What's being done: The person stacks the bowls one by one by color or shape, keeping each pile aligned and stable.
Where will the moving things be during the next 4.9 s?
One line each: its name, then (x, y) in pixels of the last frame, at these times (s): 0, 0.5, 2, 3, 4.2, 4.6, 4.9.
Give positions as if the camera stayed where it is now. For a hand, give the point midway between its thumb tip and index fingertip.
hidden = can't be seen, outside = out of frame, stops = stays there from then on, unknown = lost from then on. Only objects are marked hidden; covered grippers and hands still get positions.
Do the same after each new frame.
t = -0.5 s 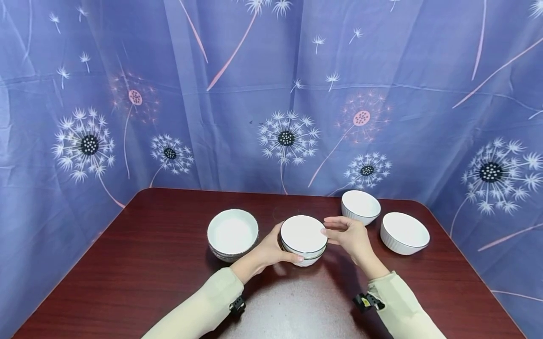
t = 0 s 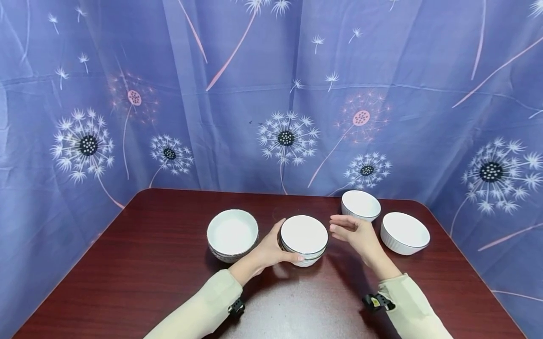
right hand: (335, 223) (360, 216) (433, 225) (424, 236) stops

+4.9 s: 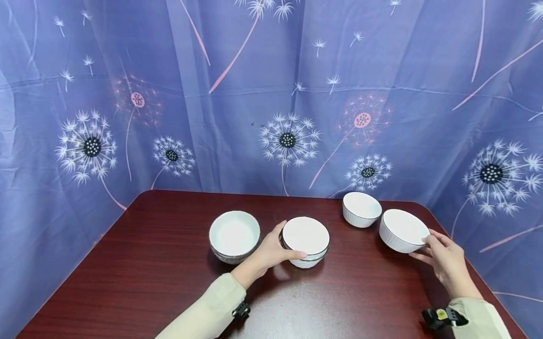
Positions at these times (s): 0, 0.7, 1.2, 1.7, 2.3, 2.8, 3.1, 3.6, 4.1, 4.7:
white ribbed bowl with dark rim: (404, 231) (394, 224) (384, 217) (366, 211) (346, 211) (332, 214) (325, 216) (316, 221) (309, 224) (305, 230)
right hand: (425, 234) (417, 224) (406, 217) (386, 210) (365, 206) (351, 207) (344, 208) (336, 212) (332, 214) (326, 218)

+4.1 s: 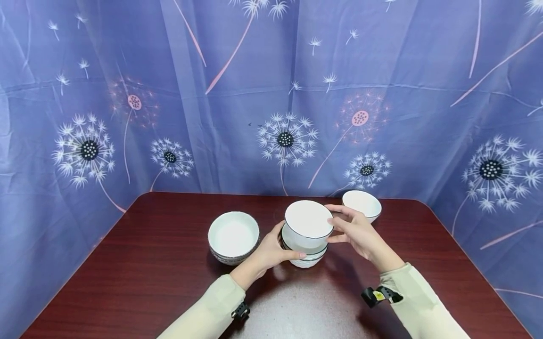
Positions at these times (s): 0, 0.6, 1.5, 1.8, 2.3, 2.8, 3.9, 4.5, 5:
right hand: (330, 214) (325, 218) (325, 220) (325, 221) (325, 223) (331, 217) (368, 191) (383, 187) (386, 196)

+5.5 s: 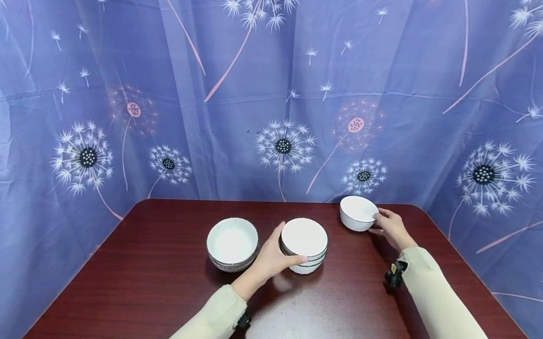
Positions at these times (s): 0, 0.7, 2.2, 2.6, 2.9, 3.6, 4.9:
white ribbed bowl with dark rim: (359, 214) (359, 213) (356, 208) (354, 206) (351, 202) (339, 198) (316, 207)
right hand: (379, 212) (379, 211) (378, 205) (375, 203) (373, 199) (360, 192) (333, 198)

